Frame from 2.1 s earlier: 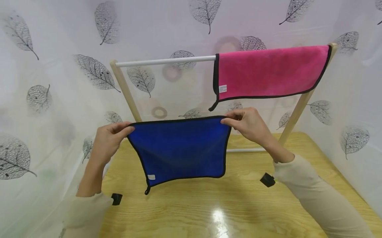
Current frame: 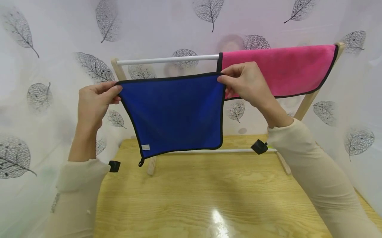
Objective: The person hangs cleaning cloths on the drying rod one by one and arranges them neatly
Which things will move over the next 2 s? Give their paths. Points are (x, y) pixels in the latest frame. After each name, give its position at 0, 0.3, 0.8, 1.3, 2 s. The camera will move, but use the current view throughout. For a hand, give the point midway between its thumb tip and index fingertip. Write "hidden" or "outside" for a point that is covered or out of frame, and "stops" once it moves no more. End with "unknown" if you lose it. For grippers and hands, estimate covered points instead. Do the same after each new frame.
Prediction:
blue cloth with black trim: (175, 114) (173, 108) (172, 97) (171, 85) hidden
left hand: (119, 85) (115, 77) (113, 63) (112, 50) unknown
right hand: (217, 78) (217, 71) (217, 58) (217, 44) unknown

